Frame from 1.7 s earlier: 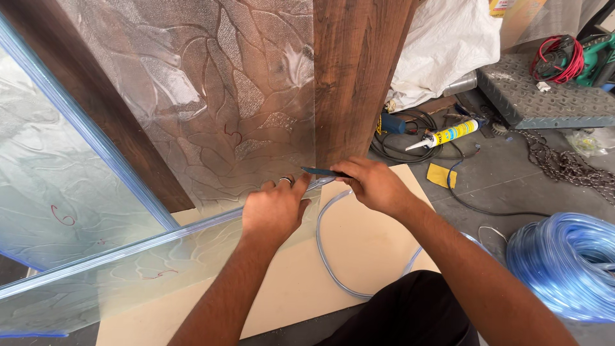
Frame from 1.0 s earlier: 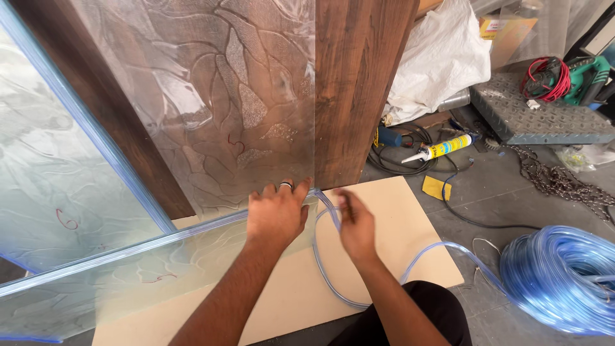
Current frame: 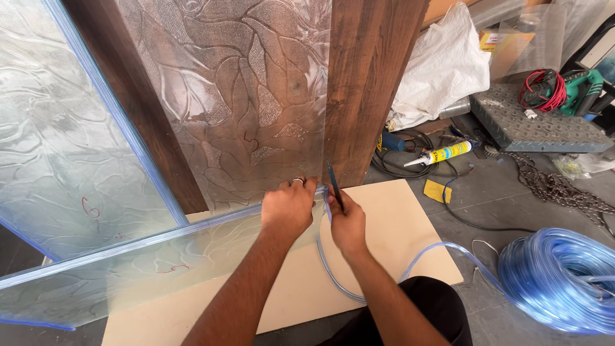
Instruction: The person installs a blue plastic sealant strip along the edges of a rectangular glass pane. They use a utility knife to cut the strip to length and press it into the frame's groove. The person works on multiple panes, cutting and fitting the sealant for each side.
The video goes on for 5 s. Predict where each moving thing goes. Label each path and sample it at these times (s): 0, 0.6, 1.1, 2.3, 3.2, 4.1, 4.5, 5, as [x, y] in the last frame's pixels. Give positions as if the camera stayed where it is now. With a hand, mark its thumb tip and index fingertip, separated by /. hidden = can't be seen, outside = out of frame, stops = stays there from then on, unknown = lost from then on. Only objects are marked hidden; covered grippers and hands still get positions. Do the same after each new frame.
textured glass pane marked 5: [163, 264] [163, 268] [161, 266] [253, 111] [215, 191] [238, 191] [229, 182] [241, 188]
blue plastic sealant strip: [320, 235] [321, 239] [322, 246] hidden [284, 143] [364, 90] [322, 82] [329, 90]
dark blue knife blade: [335, 187] [338, 184] [333, 189] hidden outside outside outside outside
left hand: [309, 206]/[311, 183] [304, 205]/[309, 182] [276, 218]/[272, 186] [172, 175]/[171, 181] [168, 70]/outside [197, 80]/[135, 45] [223, 65]/[169, 18] [282, 45]/[239, 18]

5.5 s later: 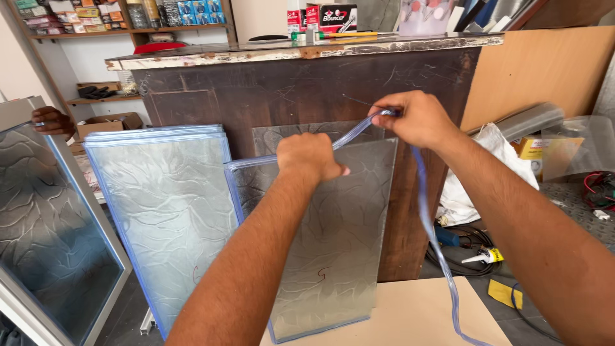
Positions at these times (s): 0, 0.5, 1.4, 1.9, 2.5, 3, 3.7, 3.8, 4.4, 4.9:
textured glass pane marked 5: [322, 245] [320, 242] [336, 247] [337, 243] [335, 244] [332, 243] [331, 245] [331, 242] stops
blue plastic sealant strip: [422, 192] [419, 202] [421, 203] [422, 201] [412, 215] [420, 211] stops
dark blue knife blade: [387, 112] [398, 127] [401, 120] [410, 123] [385, 137] [423, 131] [403, 131] [403, 130] [394, 126] [406, 136]
left hand: [348, 174]/[319, 160] [373, 166]/[351, 145] [396, 163]/[373, 148] [400, 161]/[371, 148] [397, 162]/[369, 146] [389, 141]/[385, 137] stops
right hand: [378, 124]/[377, 115] [382, 137]/[383, 131] [403, 136]/[393, 132] [409, 134]/[398, 128] [406, 149]/[393, 132] [433, 148]/[426, 148] [422, 137]/[422, 151] [423, 136]/[429, 150] [415, 134]/[414, 134] [415, 144]/[414, 142]

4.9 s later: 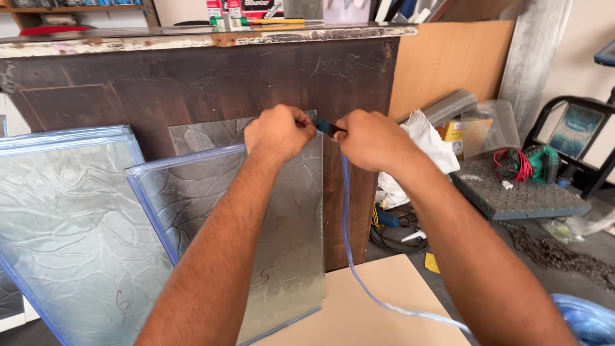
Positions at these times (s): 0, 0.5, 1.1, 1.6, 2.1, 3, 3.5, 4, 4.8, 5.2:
textured glass pane marked 5: [258, 245] [257, 245] [255, 245] [255, 243] [254, 241] [230, 234] [229, 238] [257, 245] [235, 238] [238, 242]
blue plastic sealant strip: [346, 202] [343, 201] [342, 197] [351, 195] [340, 213] [339, 215] [333, 215] [337, 210] [333, 201] [334, 203]
dark blue knife blade: [328, 127] [318, 122] [330, 100] [330, 99] [321, 129] [314, 123] [323, 137] [324, 130] [324, 128] [320, 100]
right hand: [336, 135]/[336, 133] [329, 133]/[330, 132] [332, 117]/[334, 115] [331, 118]/[331, 121] [332, 146]/[334, 134] [325, 140]/[324, 134] [332, 152]/[331, 143] [334, 143]/[333, 137] [336, 133]/[333, 132] [343, 121]/[334, 118]

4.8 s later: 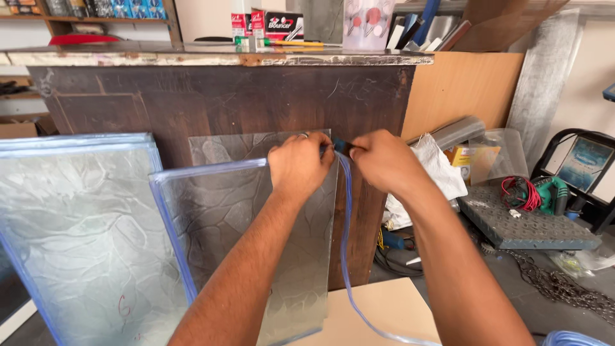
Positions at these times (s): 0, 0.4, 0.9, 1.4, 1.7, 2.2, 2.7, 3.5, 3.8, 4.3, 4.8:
textured glass pane marked 5: [250, 248] [253, 253] [266, 255] [267, 251] [266, 252] [255, 247] [254, 251] [261, 254] stops
blue plastic sealant strip: [347, 216] [348, 219] [352, 218] [368, 216] [338, 219] [334, 223] [337, 222] [335, 233] [337, 233] [331, 260] [335, 277]
dark blue knife blade: [342, 146] [339, 119] [350, 138] [354, 142] [348, 169] [352, 148] [350, 148] [344, 182] [342, 181] [343, 200] [343, 206]
left hand: [330, 150]/[323, 146] [329, 150]/[326, 145] [327, 162]/[328, 143] [326, 172]/[322, 139] [322, 169]/[320, 138] [318, 168]/[318, 138] [317, 167]/[317, 136] [316, 174]/[293, 149] [315, 174]/[294, 150] [311, 183]/[293, 160] [303, 178]/[290, 171]
right hand: [353, 151]/[350, 150] [360, 140]/[351, 137] [348, 158]/[343, 159] [359, 154]/[358, 148] [341, 176]/[339, 173] [338, 160]/[334, 150] [341, 165]/[334, 158] [335, 192]/[328, 190] [334, 193]/[328, 190] [336, 210]/[324, 209] [334, 216]/[328, 215]

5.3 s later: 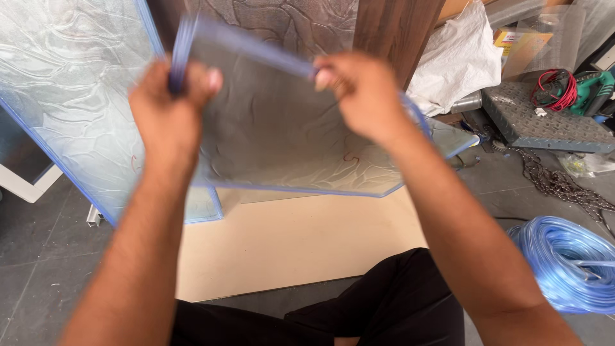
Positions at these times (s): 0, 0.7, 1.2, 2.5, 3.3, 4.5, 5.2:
textured glass pane marked 5: [293, 135] [275, 197] [300, 196] [290, 194] [281, 196] [258, 201] [257, 200]
blue plastic sealant strip: [415, 113] [307, 193] [312, 192] [271, 163] [268, 171] [345, 211] [337, 202]
dark blue knife blade: [299, 127] [194, 183] [243, 155] [294, 146] [279, 160] [251, 166] [250, 166]
left hand: [218, 77]/[199, 82] [165, 208]/[160, 206] [220, 195]/[194, 161] [260, 194]/[247, 182] [254, 190]/[257, 173] [103, 227]/[85, 204] [193, 174]/[184, 153]
right hand: [322, 76]/[317, 67] [226, 182]/[212, 171] [253, 165]/[244, 161] [286, 154]/[287, 149] [277, 172]/[290, 166] [252, 174]/[261, 169] [253, 176]/[262, 171]

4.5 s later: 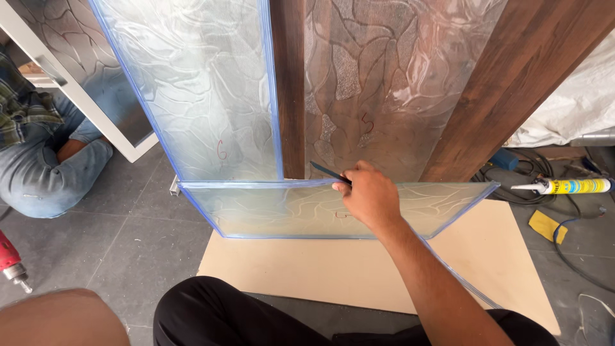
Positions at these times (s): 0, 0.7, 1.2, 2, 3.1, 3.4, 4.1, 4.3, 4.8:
textured glass pane marked 5: [332, 211] [331, 211] [335, 211] [329, 211] [360, 211] [367, 212] [332, 216] [333, 215] [299, 218]
blue plastic sealant strip: [428, 247] [420, 235] [333, 189] [354, 181] [531, 344] [496, 291] [359, 200] [364, 199] [383, 183]
dark blue knife blade: [332, 174] [331, 174] [349, 193] [382, 179] hidden hidden [374, 205] [390, 215] [458, 173]
left hand: [195, 217]/[184, 191] [281, 180]/[276, 157] [320, 201]/[315, 174] [331, 197]/[321, 173] unknown
right hand: [332, 183]/[341, 179] [333, 186]/[342, 181] [343, 204]/[356, 199] [376, 187]/[387, 182] outside [544, 257]/[540, 241] [363, 210]/[350, 207] [390, 222]/[382, 208] [449, 184]/[445, 175]

